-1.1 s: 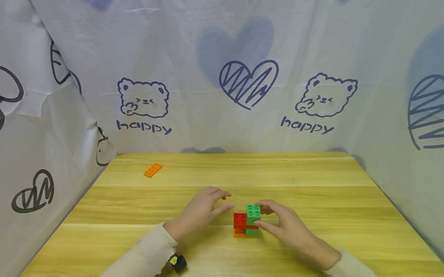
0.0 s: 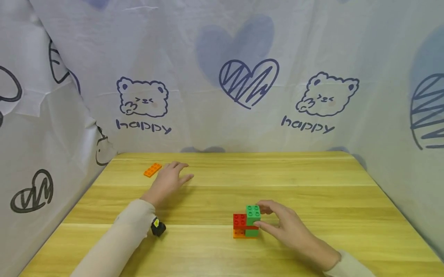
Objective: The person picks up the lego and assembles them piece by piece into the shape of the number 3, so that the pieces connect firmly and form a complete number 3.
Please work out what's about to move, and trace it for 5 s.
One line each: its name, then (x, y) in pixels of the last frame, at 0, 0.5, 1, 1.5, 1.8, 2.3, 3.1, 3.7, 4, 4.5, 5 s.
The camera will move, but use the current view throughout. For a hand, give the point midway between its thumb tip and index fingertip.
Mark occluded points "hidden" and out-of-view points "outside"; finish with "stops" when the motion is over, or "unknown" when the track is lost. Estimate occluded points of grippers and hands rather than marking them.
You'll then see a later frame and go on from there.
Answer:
flat orange lego plate: (153, 170) (153, 170) (153, 170) (154, 166) (154, 166) (157, 167) (161, 161) (176, 158) (184, 159) (198, 165) (213, 174)
left hand: (191, 169) (178, 162) (163, 161) (156, 164) (157, 166) (158, 167) (163, 160) (177, 158) (186, 159) (200, 164) (215, 172)

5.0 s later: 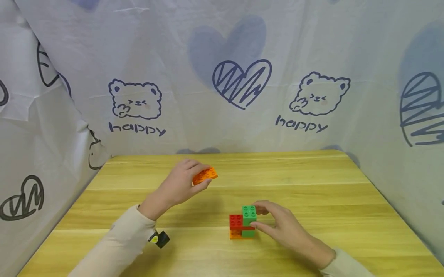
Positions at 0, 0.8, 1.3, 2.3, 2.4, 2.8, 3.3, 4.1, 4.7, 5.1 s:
flat orange lego plate: (205, 176) (234, 196) (242, 206) (244, 210) (244, 210) (245, 210) (243, 210) stops
left hand: (210, 173) (238, 193) (246, 202) (248, 207) (248, 208) (248, 209) (247, 209) (231, 216) stops

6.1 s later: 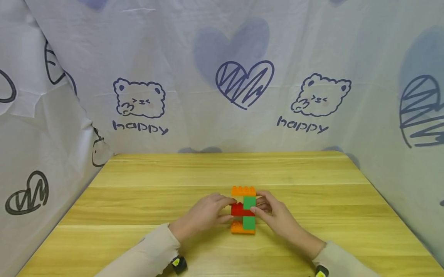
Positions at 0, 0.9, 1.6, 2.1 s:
red, green and orange lego assembly: (243, 214) (243, 205) stops
left hand: (234, 207) (233, 199) stops

